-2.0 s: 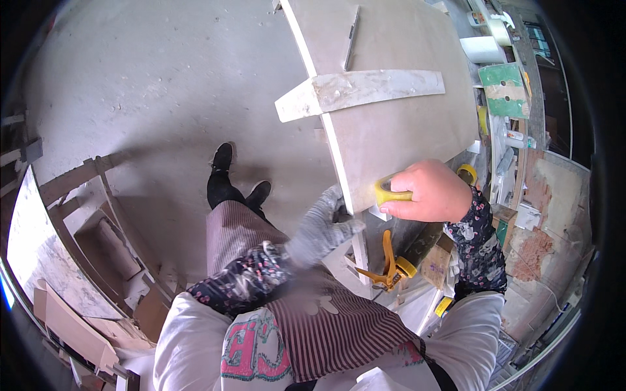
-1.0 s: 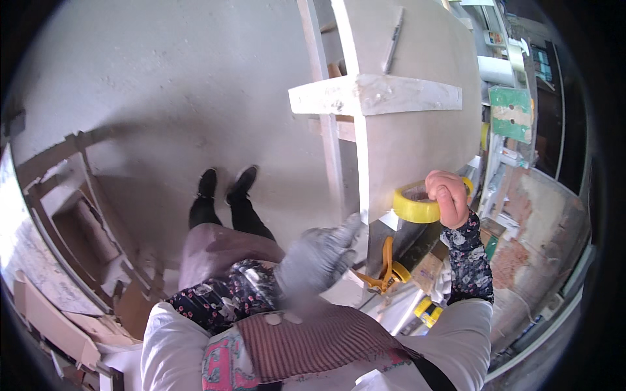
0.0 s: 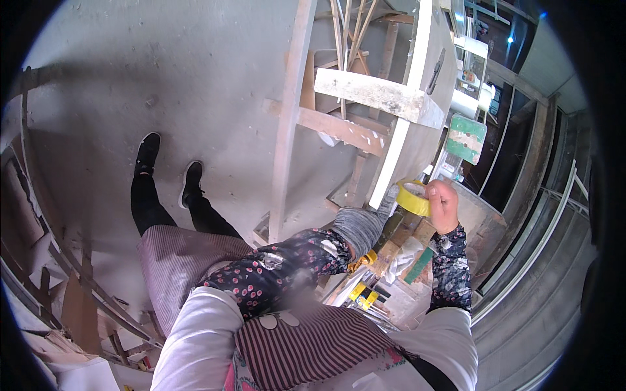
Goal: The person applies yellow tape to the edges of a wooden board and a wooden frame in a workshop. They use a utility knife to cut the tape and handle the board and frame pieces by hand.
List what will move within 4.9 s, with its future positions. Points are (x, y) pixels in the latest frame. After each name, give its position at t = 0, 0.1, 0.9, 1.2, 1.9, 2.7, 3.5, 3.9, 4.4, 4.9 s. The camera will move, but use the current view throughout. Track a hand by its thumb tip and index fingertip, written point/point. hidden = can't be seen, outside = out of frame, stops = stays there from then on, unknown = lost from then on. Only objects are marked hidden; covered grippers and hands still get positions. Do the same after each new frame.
yellow tape roll: (415, 197) (416, 198) (409, 196) (414, 198) (405, 194) (402, 191) (417, 200) (327, 208) (288, 223) (319, 260)
slim metal utility knife: (435, 72) (435, 72) (435, 72) (435, 72) (429, 67) (449, 215) (420, 156) stops
left hand: (374, 225)/(384, 195) (374, 224)/(385, 195) (376, 220)/(386, 183) (367, 222)/(382, 182) (365, 217)/(380, 180) (358, 210)/(373, 175) (324, 181)/(328, 172) (290, 174)/(293, 166) (234, 160)/(232, 146) (315, 204)/(304, 201)
right hand: (430, 189)/(430, 197) (429, 188)/(429, 196) (420, 194)/(423, 191) (435, 191)/(437, 185) (424, 58)/(422, 62) (438, 222)/(434, 210) (404, 213)/(413, 203) (296, 225)/(312, 215) (292, 246)/(292, 233) (324, 279)/(315, 268)

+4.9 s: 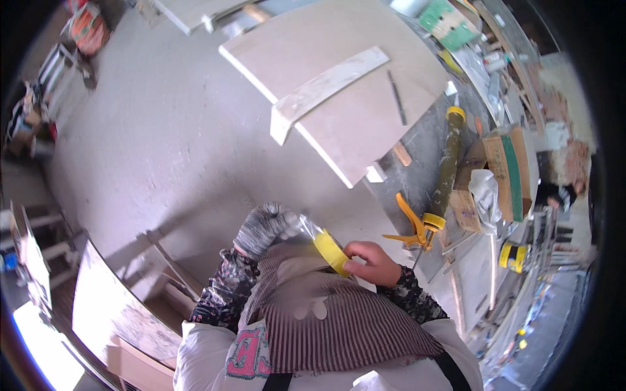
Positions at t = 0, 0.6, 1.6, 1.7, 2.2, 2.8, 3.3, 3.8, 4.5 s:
yellow tape roll: (333, 253) (324, 213) (324, 194) (325, 191) (333, 181) (334, 171) (336, 169) (337, 167) (330, 175)
left hand: (294, 218)/(296, 219) (330, 170)/(328, 162) (360, 131)/(361, 120) (362, 127)/(364, 117) (355, 173)/(360, 192) (362, 172)/(355, 185) (358, 171)/(354, 181) (352, 172)/(355, 186) (323, 151)/(360, 154)
right hand: (344, 267)/(342, 260) (310, 225)/(305, 226) (324, 192)/(306, 192) (325, 191)/(309, 188) (328, 181)/(316, 181) (328, 172)/(319, 164) unknown

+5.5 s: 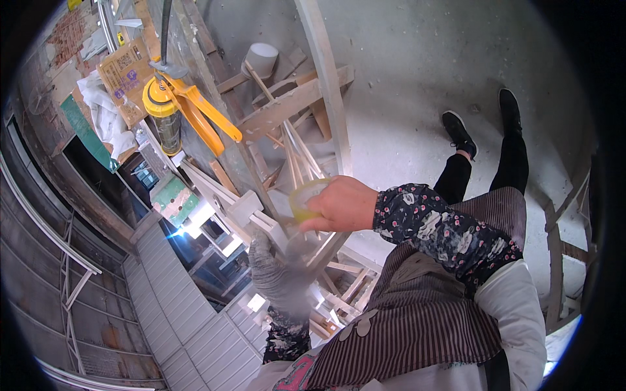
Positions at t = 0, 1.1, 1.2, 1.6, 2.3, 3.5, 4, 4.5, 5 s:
yellow tape roll: (310, 201) (298, 198) (296, 198) (304, 193) hidden (328, 212) (336, 199) (348, 184) (314, 213)
slim metal utility knife: (223, 204) (223, 204) (223, 204) (223, 204) (223, 204) (222, 265) (301, 218) (301, 218) (294, 211)
left hand: (297, 241)/(265, 229) (299, 244)/(267, 234) (298, 242)/(267, 233) (312, 232)/(275, 224) (337, 199)/(329, 192) (320, 205)/(316, 195) (331, 202)/(326, 198) (346, 186)/(344, 184) (342, 182)/(339, 181)
right hand: (306, 230)/(323, 211) (292, 227)/(306, 206) (291, 227)/(305, 206) (294, 218)/(305, 200) (335, 191)/(331, 175) (233, 232)/(248, 225) (323, 183)/(325, 171) stops

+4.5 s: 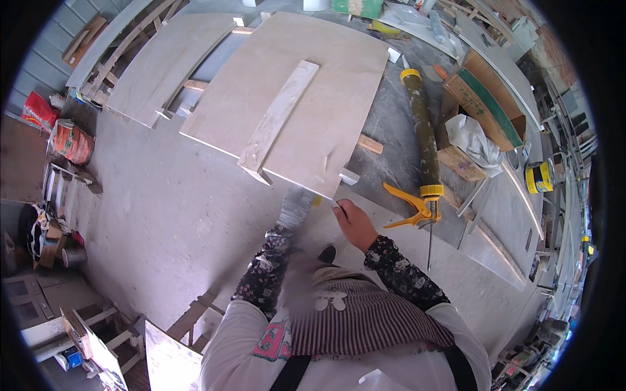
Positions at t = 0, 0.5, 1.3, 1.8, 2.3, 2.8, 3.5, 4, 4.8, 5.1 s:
yellow tape roll: (315, 199) (311, 178) (302, 131) stops
slim metal utility knife: (336, 205) (338, 196) (404, 136) stops
left hand: (310, 193)/(309, 187) (308, 183)/(308, 179) (313, 168)/(318, 150) (320, 181)/(322, 166) (321, 179)/(323, 179) (324, 183)/(327, 182) (312, 180)/(313, 183) (315, 179)/(323, 178) (332, 183)/(342, 186) (324, 180)/(333, 181)
right hand: (337, 211)/(339, 207) (333, 200)/(335, 199) (390, 188)/(395, 169) (346, 188)/(353, 170) (344, 188)/(347, 177) (339, 190)/(344, 179) (338, 213)/(335, 212) (356, 238)/(349, 239) (385, 262)/(380, 262) (387, 268)/(385, 266)

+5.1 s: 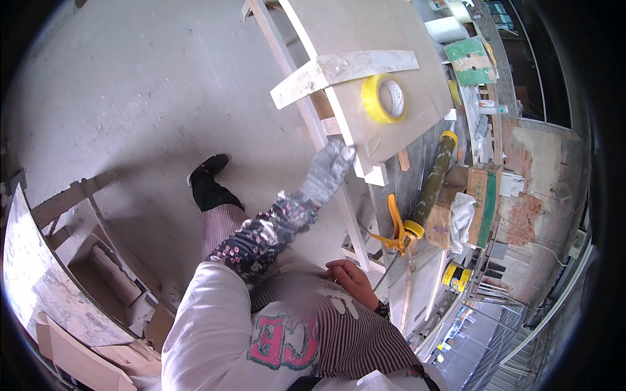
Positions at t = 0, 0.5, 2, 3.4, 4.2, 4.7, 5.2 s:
yellow tape roll: (385, 99) (385, 99) (385, 99) (386, 102) (416, 152) (410, 164) (408, 187)
L-shaped white wooden frame piece: (342, 68) (342, 68) (350, 78) (326, 25) stops
left hand: (351, 151)/(351, 157) (358, 165)/(353, 173) (334, 95)/(315, 65) (266, 67)/(256, 55) (339, 173)/(346, 159) (365, 204)/(365, 174) (369, 206)/(361, 173)
right hand: (334, 271)/(328, 267) (330, 274)/(325, 270) (388, 203)/(382, 198) (382, 137)/(385, 122) (449, 169)/(433, 162) (444, 169)/(429, 166) (439, 190)/(419, 187)

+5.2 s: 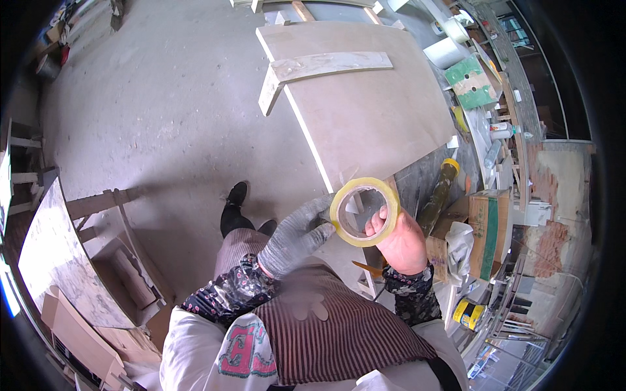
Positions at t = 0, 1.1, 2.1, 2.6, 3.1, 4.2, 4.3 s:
yellow tape roll: (365, 211) (359, 242) (329, 178) (340, 172) (341, 172) (359, 161) (359, 160)
left hand: (335, 230)/(332, 200) (331, 254)/(331, 241) (323, 174)/(327, 175) (352, 166)/(350, 166) (359, 198)/(352, 207) (351, 202)/(358, 200) (351, 202)/(356, 201)
right hand: (406, 215)/(386, 213) (387, 266)/(393, 244) (339, 196)/(365, 180) (352, 187)/(370, 176) (351, 182)/(371, 173) (373, 182)/(386, 174) (372, 182)/(384, 174)

